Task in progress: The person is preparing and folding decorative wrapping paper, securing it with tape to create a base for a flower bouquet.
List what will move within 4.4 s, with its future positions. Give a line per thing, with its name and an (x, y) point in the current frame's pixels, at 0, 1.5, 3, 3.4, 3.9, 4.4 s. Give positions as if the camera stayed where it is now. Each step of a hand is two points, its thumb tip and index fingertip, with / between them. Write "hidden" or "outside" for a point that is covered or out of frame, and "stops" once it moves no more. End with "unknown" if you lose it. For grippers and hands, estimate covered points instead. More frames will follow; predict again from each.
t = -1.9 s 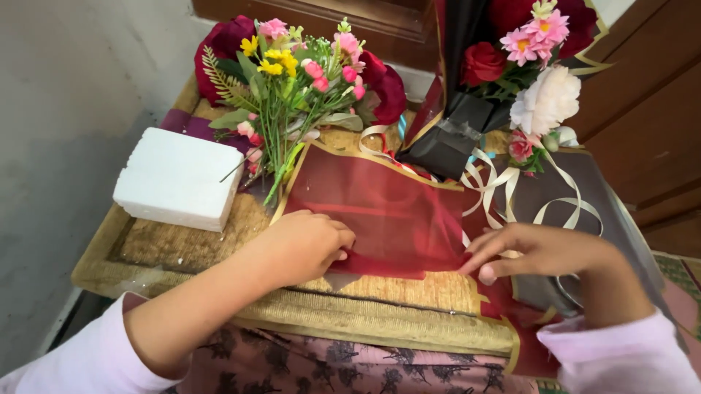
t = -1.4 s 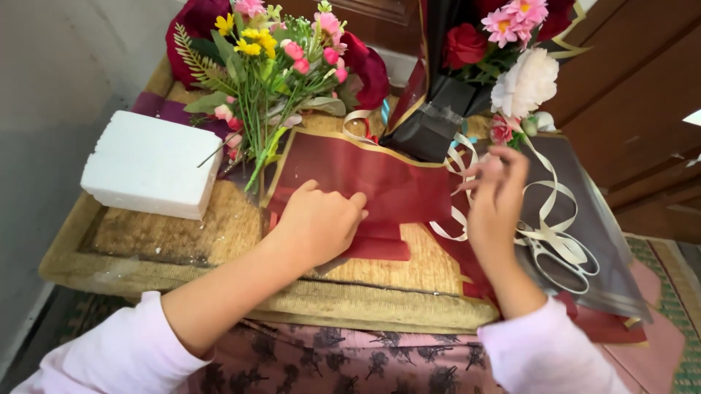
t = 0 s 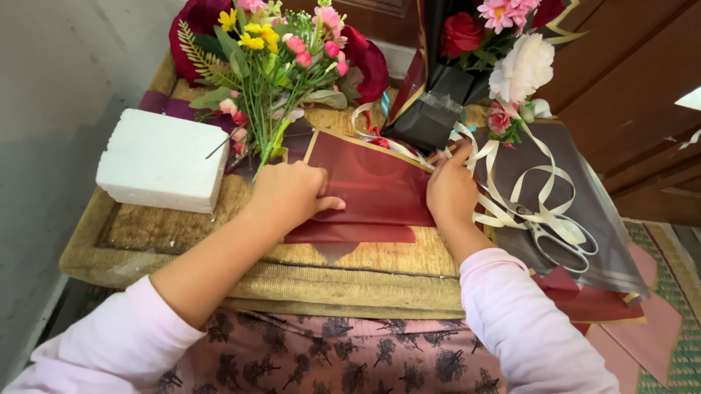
maroon gold-edged wrapping sheet: (367, 184) (375, 175) stops
left hand: (336, 207)/(312, 197) (419, 184)/(416, 186) (390, 152)/(387, 160) stops
right hand: (442, 154)/(459, 149) (431, 154)/(424, 156) (411, 166)/(411, 171) (418, 164)/(424, 151) (423, 164)/(424, 148) (424, 161)/(435, 148)

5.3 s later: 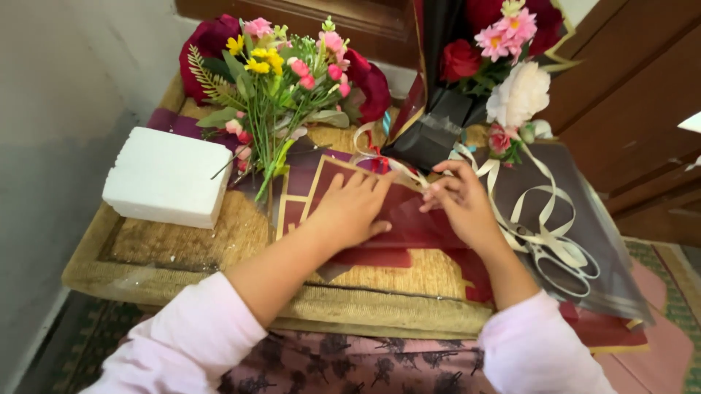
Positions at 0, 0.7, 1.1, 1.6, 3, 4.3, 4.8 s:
maroon gold-edged wrapping sheet: (383, 208) (390, 213) (400, 217) (407, 218) (393, 215) (386, 210) (382, 211)
left hand: (387, 227)/(391, 172) (382, 227)/(393, 177) (385, 225)/(396, 200) (398, 228)/(429, 201) (347, 214)/(344, 182) (435, 270)/(424, 235) (408, 217)/(412, 206)
right hand: (436, 184)/(437, 166) (433, 196)/(443, 171) (480, 190)/(491, 165) (463, 196)/(493, 165) (460, 209)/(478, 170) (440, 201)/(461, 159) (424, 212)/(454, 159)

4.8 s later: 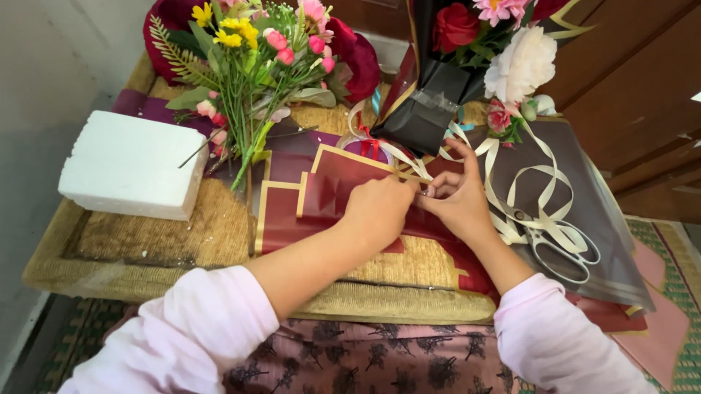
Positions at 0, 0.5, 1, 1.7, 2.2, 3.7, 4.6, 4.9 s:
maroon gold-edged wrapping sheet: (372, 197) (380, 199) (381, 203) (382, 198) (381, 195) (580, 213) (524, 110) (544, 110)
left hand: (399, 204)/(404, 192) (400, 200)/(403, 187) (397, 194)/(393, 170) (388, 183)/(390, 165) (381, 182)/(388, 162) (445, 194)/(493, 149) (467, 166)/(483, 156) (436, 66)/(433, 66)
right hand: (416, 198)/(448, 140) (408, 205)/(452, 139) (407, 203)/(453, 140) (414, 186)/(438, 150) (413, 186)/(441, 146) (514, 183)/(517, 175) (514, 134)/(483, 139) (512, 142)/(514, 135)

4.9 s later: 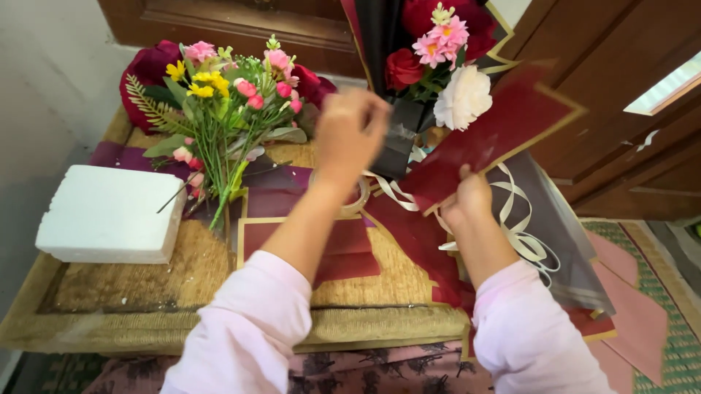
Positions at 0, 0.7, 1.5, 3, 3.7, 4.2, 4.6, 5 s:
maroon gold-edged wrapping sheet: (493, 137) (511, 96) (521, 94) (519, 109) (524, 118) (527, 107) (520, 96) (519, 87)
flower bouquet in black wrapping: (418, 77) (428, 78) (422, 72) (416, 78) (413, 82) (410, 86) (408, 78) (402, 71)
left hand: (385, 111)/(382, 111) (390, 152)/(359, 112) (381, 153)/(363, 119) (386, 167)/(377, 128) (385, 170)/(380, 129) (385, 171)/(379, 125) (383, 164)/(374, 118) (381, 161)/(369, 112)
right hand: (469, 167)/(471, 160) (428, 142)/(447, 133) (417, 134)/(422, 126) (398, 146)/(432, 133) (398, 151)/(442, 144) (394, 146)/(441, 136) (390, 147)/(444, 133) (378, 146)/(431, 127)

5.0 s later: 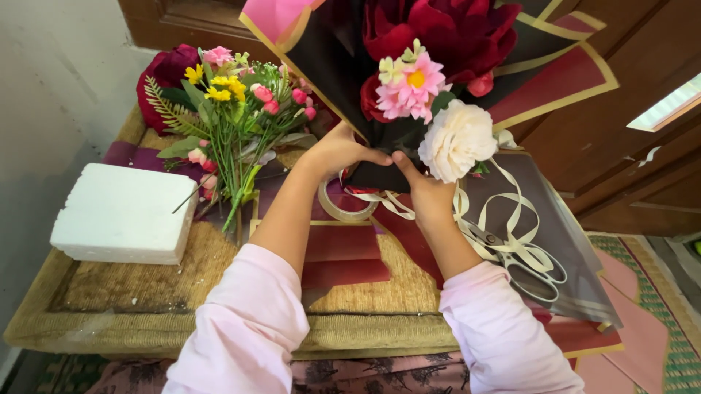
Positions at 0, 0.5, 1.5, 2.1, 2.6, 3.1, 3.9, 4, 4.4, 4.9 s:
maroon gold-edged wrapping sheet: (531, 98) (531, 95) (549, 72) (415, 94) (355, 119) (352, 125) (356, 134) (355, 132) (352, 131) (343, 134)
flower bouquet in black wrapping: (416, 79) (420, 75) (436, 62) (386, 100) (367, 124) (363, 114) (358, 119) (356, 117) (354, 119) (359, 121)
left hand: (390, 167)/(379, 118) (393, 167)/(382, 115) (383, 164)/(368, 120) (364, 300)/(365, 276) (440, 183)/(452, 132) (386, 169)/(424, 120) (309, 98)/(297, 97) (299, 98)/(293, 94) (279, 93)/(251, 95) (427, 161)/(444, 148)
right hand: (388, 152)/(441, 134) (390, 153)/(439, 135) (407, 141)/(462, 115) (427, 170)/(443, 140) (433, 184)/(434, 167) (430, 188)/(447, 149) (425, 174)/(432, 141) (429, 168)/(434, 140) (438, 182)/(438, 162) (434, 172)/(441, 176)

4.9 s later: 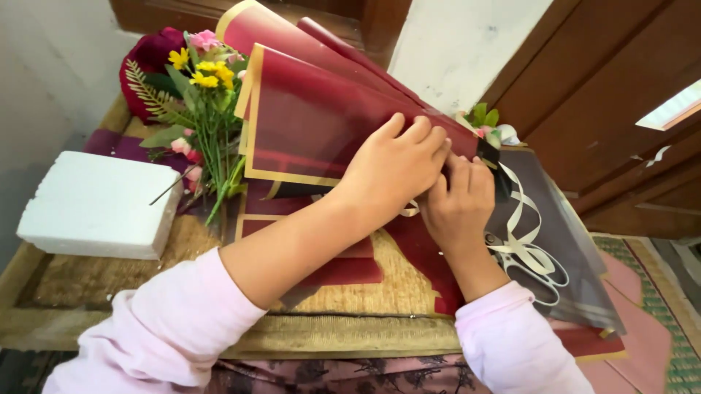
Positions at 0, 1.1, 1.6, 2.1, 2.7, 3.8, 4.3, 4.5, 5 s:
maroon gold-edged wrapping sheet: (334, 123) (323, 107) (312, 153) (324, 164) (321, 142) (325, 140) (324, 139) (321, 157) (315, 185)
smaller folded maroon gold-edged sheet: (329, 263) (329, 263) (329, 263) (329, 263) (329, 263) (376, 286) (364, 304) stops
flower bouquet in black wrapping: (350, 109) (339, 96) (318, 126) (330, 139) (332, 126) (331, 121) (333, 119) (333, 134) (327, 152)
roll of clear tape: hidden hidden hidden hidden hidden (445, 238) (482, 233) (508, 234) (467, 202)
left hand: (423, 153)/(441, 139) (433, 136)/(433, 121) (411, 179)/(415, 160) (416, 201)/(420, 179) (412, 175)/(413, 152) (416, 175)/(418, 152) (416, 173)/(419, 152) (410, 200)/(418, 175) (390, 228)/(409, 211)
right hand: (430, 165)/(437, 169) (410, 155)/(440, 172) (401, 190)/(422, 198) (406, 215)/(425, 224) (383, 233)/(383, 225) (469, 265)/(462, 253) (448, 260)/(454, 241) (479, 254)/(489, 227) (456, 235)/(458, 212)

